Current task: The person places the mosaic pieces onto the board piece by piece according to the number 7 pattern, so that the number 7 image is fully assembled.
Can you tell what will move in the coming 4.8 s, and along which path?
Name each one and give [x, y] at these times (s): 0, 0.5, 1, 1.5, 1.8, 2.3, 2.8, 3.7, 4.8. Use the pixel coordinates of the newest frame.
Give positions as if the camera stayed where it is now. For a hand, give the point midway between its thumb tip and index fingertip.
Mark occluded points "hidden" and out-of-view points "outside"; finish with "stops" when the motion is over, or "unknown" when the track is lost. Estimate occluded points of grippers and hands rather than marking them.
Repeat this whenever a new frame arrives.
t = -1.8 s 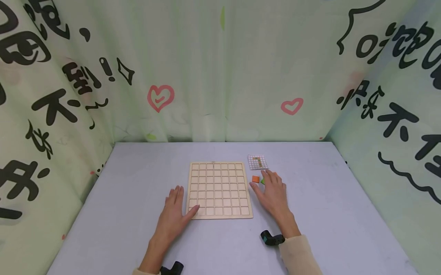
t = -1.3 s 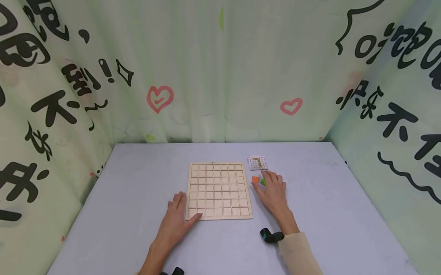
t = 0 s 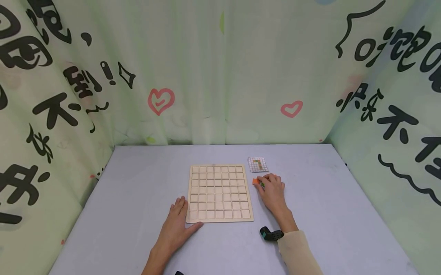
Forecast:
orange square mosaic tile: [256, 181] [255, 182] [255, 183] [254, 184] [254, 183] [252, 182] [247, 179] [233, 176] [216, 175]
right hand: [261, 180] [261, 181] [261, 181] [260, 182] [260, 181] [257, 180] [253, 177] [240, 174] [223, 172]

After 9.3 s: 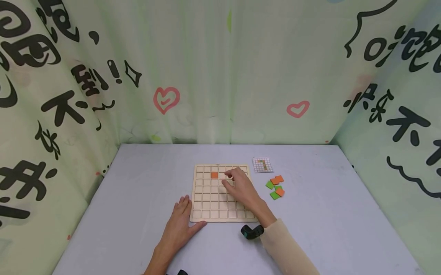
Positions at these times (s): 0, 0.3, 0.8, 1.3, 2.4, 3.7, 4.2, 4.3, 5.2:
right hand: [229, 176] [232, 178] [239, 180] [248, 182] [271, 186] [277, 192] [277, 191] stops

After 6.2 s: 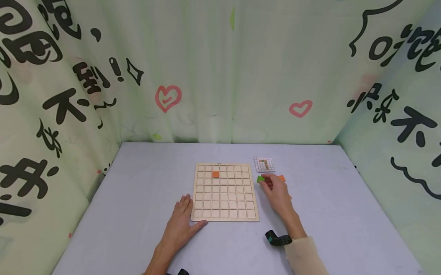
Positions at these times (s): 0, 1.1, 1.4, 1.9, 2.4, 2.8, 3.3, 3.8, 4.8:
green square mosaic tile: [260, 180] [242, 174] [237, 172] [229, 173] [226, 173] stops
right hand: [265, 178] [247, 172] [243, 171] [236, 171] stops

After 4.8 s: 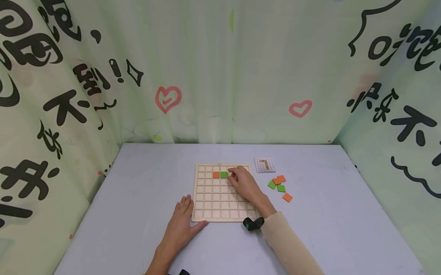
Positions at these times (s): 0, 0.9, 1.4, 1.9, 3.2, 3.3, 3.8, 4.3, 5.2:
right hand: [233, 172] [239, 174] [243, 176] [251, 175] [272, 174] [274, 174] [279, 176] [280, 179] [283, 176]

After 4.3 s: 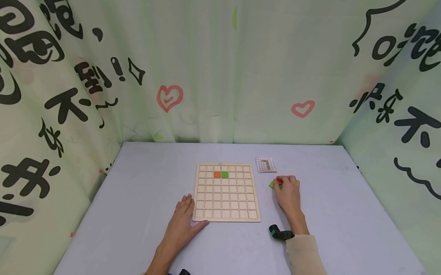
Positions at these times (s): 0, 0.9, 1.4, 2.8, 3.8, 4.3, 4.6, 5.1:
orange square mosaic tile: [278, 181] [280, 180] [280, 179] [274, 174] [254, 170] [246, 171] [243, 171] [238, 172]
right hand: [281, 179] [285, 176] [286, 177] [280, 172] [261, 170] [252, 171] [249, 171] [245, 171]

